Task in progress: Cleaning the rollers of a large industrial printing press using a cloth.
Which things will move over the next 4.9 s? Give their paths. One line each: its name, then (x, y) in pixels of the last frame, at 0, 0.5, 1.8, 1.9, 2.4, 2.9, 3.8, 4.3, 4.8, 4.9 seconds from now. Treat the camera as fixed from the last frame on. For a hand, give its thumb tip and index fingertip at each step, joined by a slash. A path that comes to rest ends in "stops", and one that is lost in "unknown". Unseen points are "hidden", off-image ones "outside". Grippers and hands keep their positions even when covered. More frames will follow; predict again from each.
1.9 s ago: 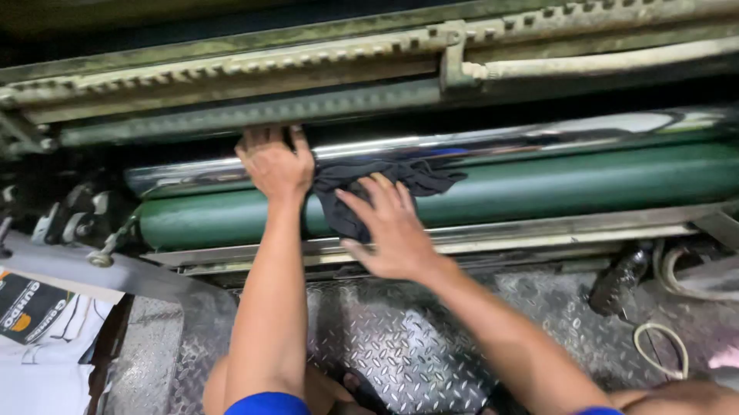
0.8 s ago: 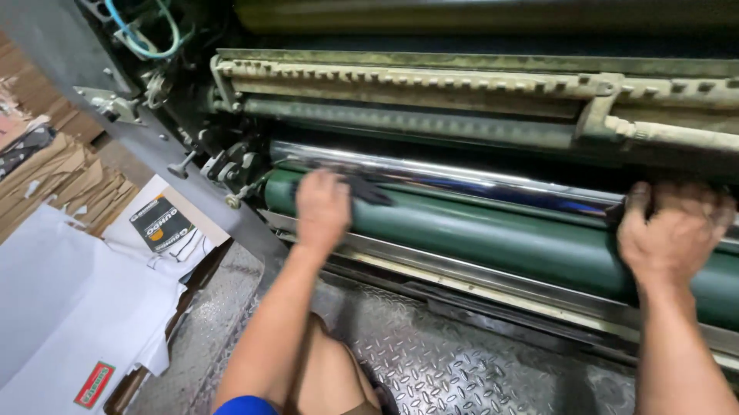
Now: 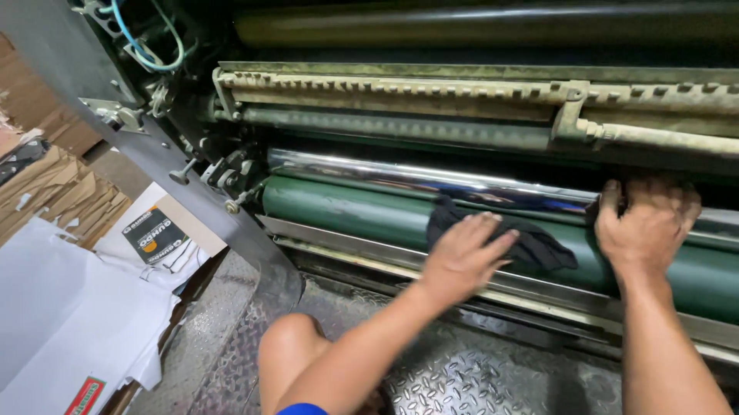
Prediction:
dark cleaning cloth: (491, 234) (312, 168) (407, 173) (407, 171) (417, 175) (416, 174) (422, 174) stops
left hand: (505, 261)/(513, 232) (358, 146)/(350, 135) (478, 167)/(470, 157) (477, 166)/(469, 156) (493, 177)/(477, 167) (494, 172)/(485, 162) (504, 172)/(491, 158) stops
right hand: (619, 199)/(629, 193) (613, 199)/(623, 197) (595, 199)/(618, 181) (595, 198)/(625, 181) (601, 185)/(618, 170) (548, 185)/(576, 174) (539, 180)/(561, 161) (533, 176)/(562, 159) (540, 168)/(556, 158) (543, 164)/(557, 154)

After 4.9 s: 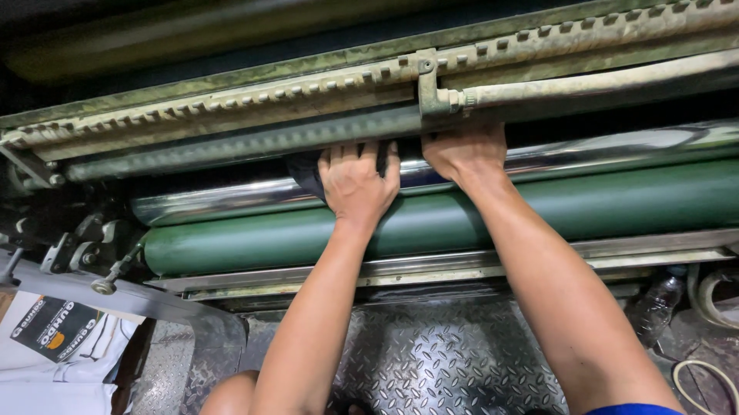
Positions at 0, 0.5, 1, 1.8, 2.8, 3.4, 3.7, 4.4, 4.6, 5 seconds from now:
dark cleaning cloth: (318, 172) (318, 172) (320, 170) (165, 205) (151, 211) (402, 179) (423, 191) (557, 172) (685, 146) (556, 173)
left hand: (393, 148)/(377, 139) (394, 151)/(379, 139) (393, 148)/(378, 138) (206, 157)/(198, 175) (217, 177)/(192, 169) (454, 177)/(435, 149) (307, 160)/(306, 167) (293, 153)/(280, 163) (295, 155)/(283, 163) (296, 151)/(273, 152)
right hand: (424, 128)/(436, 112) (424, 106)/(435, 84) (437, 110)/(447, 91) (496, 168)/(514, 136) (509, 170)/(519, 145) (507, 172)/(518, 142) (511, 176)/(524, 123) (546, 144)/(559, 137) (684, 116)/(723, 113) (529, 155)/(567, 125)

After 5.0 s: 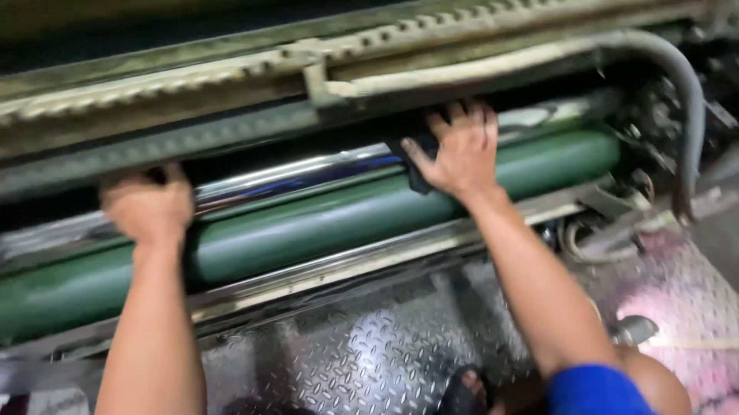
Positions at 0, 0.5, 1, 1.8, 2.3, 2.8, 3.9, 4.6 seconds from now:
dark cleaning cloth: (433, 156) (538, 117) (529, 120) (548, 107) (307, 178) (552, 139) (480, 169) (306, 206)
left hand: (170, 163)/(141, 168) (167, 164)/(134, 165) (166, 164)/(148, 169) (166, 168)/(149, 165) (165, 155)/(139, 165) (175, 156)/(147, 162) (173, 158)/(160, 169) (166, 160)/(139, 156)
right hand: (409, 142)/(436, 112) (535, 87)/(569, 66) (530, 90)/(549, 77) (547, 73)/(572, 63) (294, 195)/(289, 170) (558, 138)/(572, 126) (466, 187)/(472, 163) (278, 245)/(275, 209)

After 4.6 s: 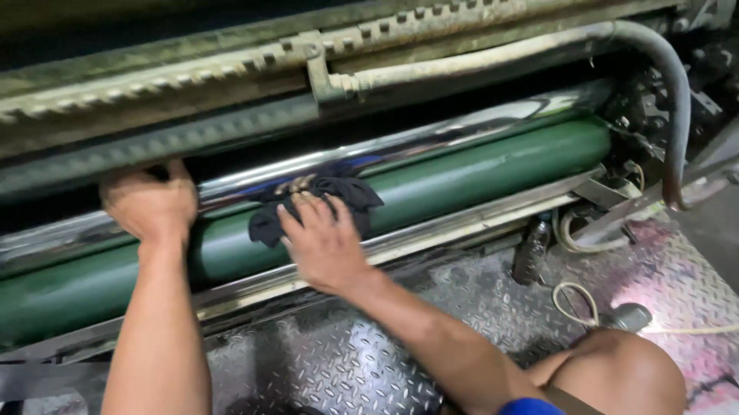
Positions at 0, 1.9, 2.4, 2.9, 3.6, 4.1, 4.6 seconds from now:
dark cleaning cloth: (314, 205) (16, 294) (100, 274) (92, 275) (111, 279) (60, 275) (7, 304)
left hand: (172, 160)/(145, 156) (28, 276)/(6, 270) (134, 264)/(69, 254) (118, 270)/(59, 261) (124, 278)/(68, 269) (96, 265)/(45, 264) (33, 288)/outside

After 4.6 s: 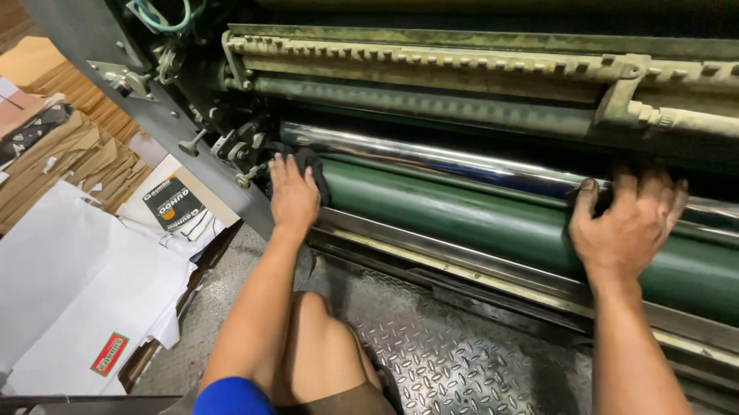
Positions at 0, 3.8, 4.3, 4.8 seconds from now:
dark cleaning cloth: (304, 173) (356, 168) (355, 170) (303, 169)
left hand: (318, 172)/(300, 158) (369, 167)/(351, 164) (367, 167)/(348, 164) (321, 163)/(304, 167)

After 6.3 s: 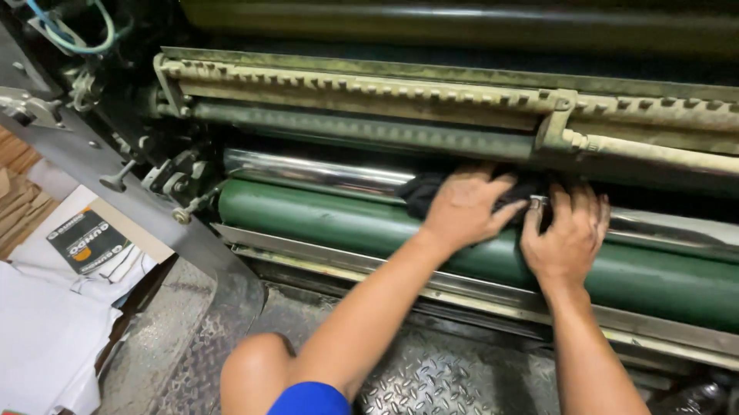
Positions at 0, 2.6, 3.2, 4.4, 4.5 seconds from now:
dark cleaning cloth: (450, 194) (433, 184) (486, 198) (696, 245) outside
left hand: (515, 199)/(502, 183) (518, 189)/(502, 188) (379, 136)/(374, 139) (380, 135)/(369, 130) (380, 135)/(368, 125)

